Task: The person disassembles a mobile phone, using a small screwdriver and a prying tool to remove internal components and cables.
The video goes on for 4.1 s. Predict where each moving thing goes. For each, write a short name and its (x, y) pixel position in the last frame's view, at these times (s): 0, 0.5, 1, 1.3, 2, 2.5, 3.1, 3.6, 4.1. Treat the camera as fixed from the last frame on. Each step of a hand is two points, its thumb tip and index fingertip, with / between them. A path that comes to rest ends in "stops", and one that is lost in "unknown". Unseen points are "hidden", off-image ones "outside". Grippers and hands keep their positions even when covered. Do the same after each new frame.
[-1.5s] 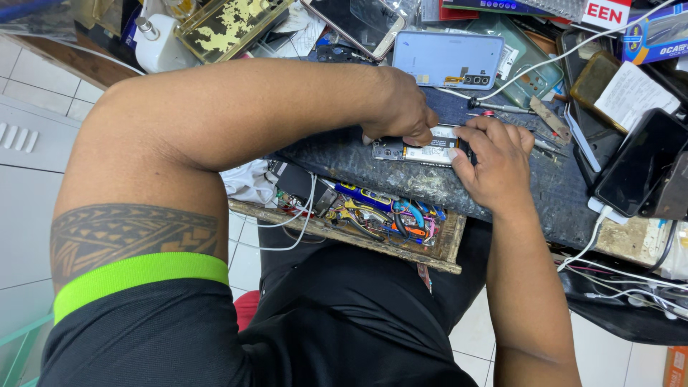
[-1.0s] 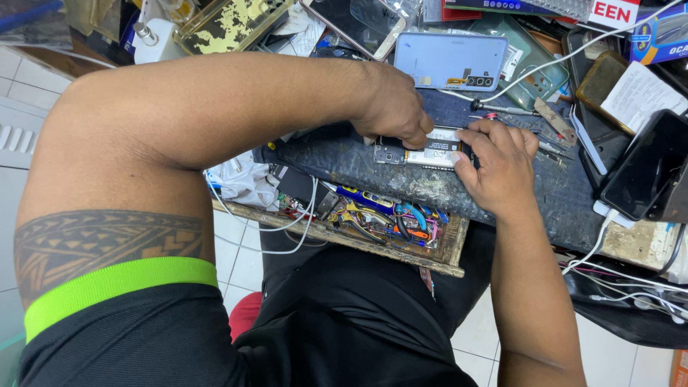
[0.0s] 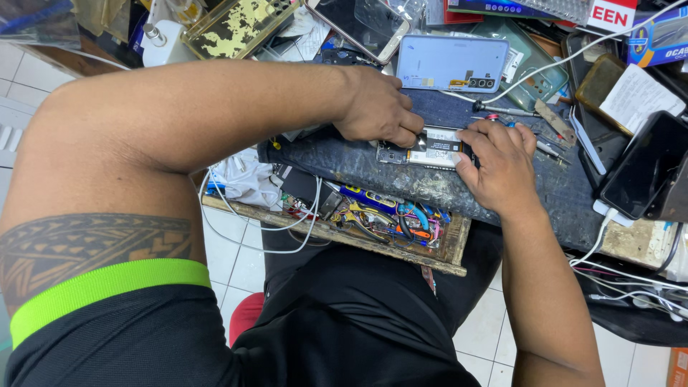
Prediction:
opened black phone with exposed battery: (427, 146) (425, 148) (425, 152) (426, 154) (423, 154) (422, 153) (429, 154) (422, 155) (417, 160)
left hand: (376, 141)/(410, 146) (372, 159)/(405, 154) (373, 173)/(409, 142) (372, 174)/(394, 144) (372, 170)/(393, 159) (369, 170)/(389, 157) (373, 174)/(382, 130) (376, 182)/(381, 132) (376, 185)/(387, 137)
right hand: (456, 160)/(461, 136) (454, 161)/(459, 138) (455, 162)/(459, 140) (455, 165)/(459, 143) (453, 165)/(457, 143) (452, 166)/(455, 144) (455, 167)/(460, 147) (419, 188)/(420, 130) (415, 189)/(426, 136)

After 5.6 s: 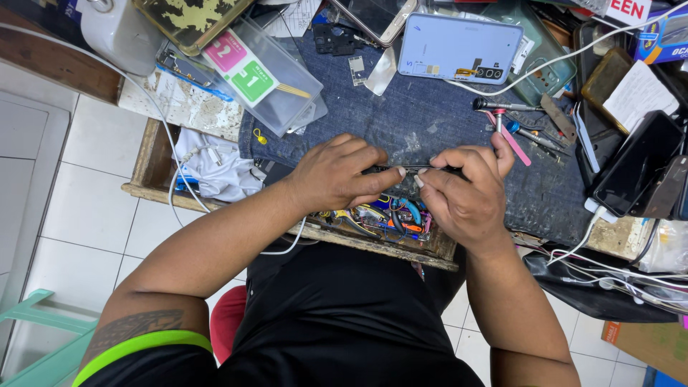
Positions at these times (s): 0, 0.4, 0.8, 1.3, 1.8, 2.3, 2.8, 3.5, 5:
opened black phone with exposed battery: (414, 170) (412, 171) (413, 173) (413, 177) (417, 174) (414, 177) (420, 183) (438, 176) (420, 162)
left hand: (379, 197)/(403, 177) (379, 200)/(402, 179) (378, 201)/(400, 182) (399, 189)/(402, 179) (401, 180)/(412, 172) (400, 179)/(409, 172) (400, 189)/(410, 173) (398, 194)/(409, 180) (399, 167)/(403, 154)
right hand: (421, 183)/(424, 178) (414, 184)/(418, 181) (412, 186)/(420, 185) (412, 184)/(421, 184) (402, 188)/(418, 188) (402, 186)/(418, 187) (428, 192)/(430, 181) (475, 195)/(487, 192) (422, 170)/(437, 145)

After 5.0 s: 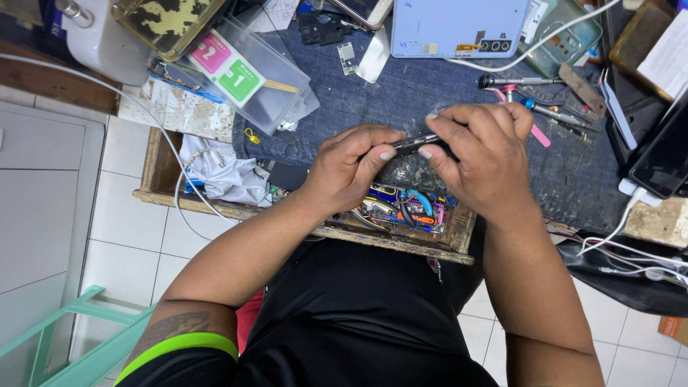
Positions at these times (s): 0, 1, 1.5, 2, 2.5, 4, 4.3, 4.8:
opened black phone with exposed battery: (416, 143) (428, 131) (429, 122) (443, 122) (460, 109) (469, 111) (463, 114) (455, 114)
left hand: (394, 150)/(397, 137) (390, 154)/(392, 127) (373, 131)/(396, 102) (427, 122)/(456, 87) (456, 93)/(469, 62) (467, 115)/(470, 59) (463, 166)/(476, 112) (458, 151)/(461, 118)
right hand: (419, 152)/(433, 124) (427, 131)/(441, 109) (431, 113)/(439, 94) (460, 102)/(457, 80) (469, 150)/(485, 132) (477, 148)/(497, 150) (474, 149)/(498, 154) (472, 142)/(489, 144)

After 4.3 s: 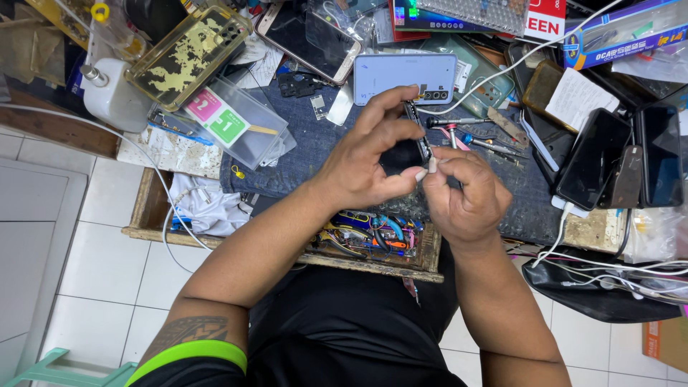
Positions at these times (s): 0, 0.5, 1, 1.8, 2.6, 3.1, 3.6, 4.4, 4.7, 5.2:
opened black phone with exposed battery: (416, 134) (411, 135) (410, 134) (407, 134) (394, 140) (366, 157) (377, 163) stops
pink curved tweezers: (461, 144) (461, 144) (461, 144) (461, 144) (461, 144) (466, 149) (476, 135) (394, 185) (393, 184) (406, 181)
left hand: (423, 175)/(424, 130) (418, 166)/(415, 137) (415, 170)/(404, 137) (418, 168)/(412, 137) (400, 170)/(388, 138) (332, 191)/(335, 130) (343, 199)/(355, 138) (337, 191)/(356, 149) (338, 193)/(355, 154) (339, 192)/(357, 144)
right hand: (431, 162)/(448, 163) (428, 157)/(440, 156) (419, 165)/(434, 157) (417, 168)/(432, 158) (407, 167)/(423, 166) (478, 161)/(485, 157) (495, 153)/(494, 151) (391, 188)/(389, 178) (389, 189)/(387, 177) (401, 188)/(398, 176)

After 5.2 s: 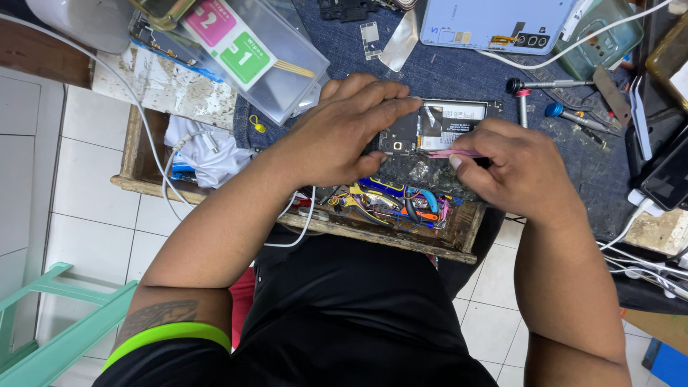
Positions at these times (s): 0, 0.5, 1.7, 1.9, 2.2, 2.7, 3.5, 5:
pink curved tweezers: (460, 154) (458, 155) (453, 156) (454, 155) (454, 154) (456, 163) (446, 161) (436, 170)
left hand: (378, 158)/(416, 100) (376, 158)/(416, 103) (395, 148)/(412, 101) (400, 147)/(412, 103) (400, 146)/(411, 102) (398, 153)/(412, 105) (399, 152)/(413, 103) (393, 162)/(413, 111)
right hand: (458, 164)/(458, 149) (461, 166)/(455, 151) (453, 159)/(466, 152) (452, 158)/(466, 149) (451, 157)/(463, 150) (457, 164)/(464, 159) (445, 162)/(453, 156) (435, 173)/(442, 167)

